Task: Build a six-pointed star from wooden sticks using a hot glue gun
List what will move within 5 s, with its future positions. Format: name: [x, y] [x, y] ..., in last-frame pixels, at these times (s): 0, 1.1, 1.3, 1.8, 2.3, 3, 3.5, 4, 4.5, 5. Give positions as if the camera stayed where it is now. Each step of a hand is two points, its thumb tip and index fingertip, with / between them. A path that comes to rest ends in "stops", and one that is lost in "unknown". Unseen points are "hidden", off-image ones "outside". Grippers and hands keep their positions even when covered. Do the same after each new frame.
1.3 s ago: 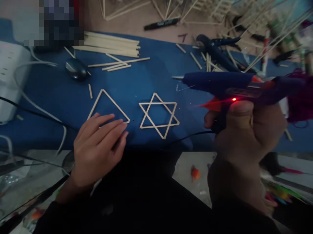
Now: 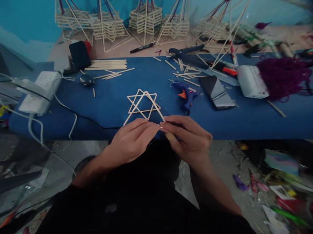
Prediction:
wooden stick triangle: [144, 114] [143, 100] [143, 100] [143, 101] [143, 101] [142, 102] [142, 101] stops
left hand: [152, 130]/[161, 127] [132, 112]/[133, 105] [133, 112]/[134, 106] [133, 114]/[134, 107] [134, 113]/[135, 107] [132, 113]/[134, 106] [131, 114]/[134, 105] [134, 108]/[137, 96] [134, 107]/[138, 97] [133, 114]/[134, 95]
right hand: [164, 126]/[158, 125] [161, 110]/[154, 100] [160, 111]/[154, 99] [161, 111]/[155, 101] [161, 111]/[153, 101] [157, 113]/[151, 104] [157, 114]/[151, 104] [150, 109]/[147, 97] [151, 109]/[146, 99] [153, 113]/[150, 95]

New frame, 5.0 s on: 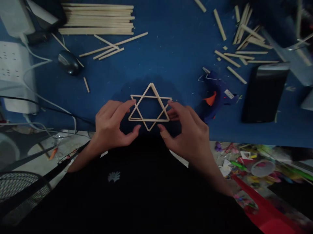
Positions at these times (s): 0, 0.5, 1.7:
left hand: [137, 122]/[140, 101] [134, 117]/[136, 113] [137, 117]/[142, 101]
right hand: [161, 122]/[162, 102] [167, 120]/[161, 113] [157, 117]/[155, 101]

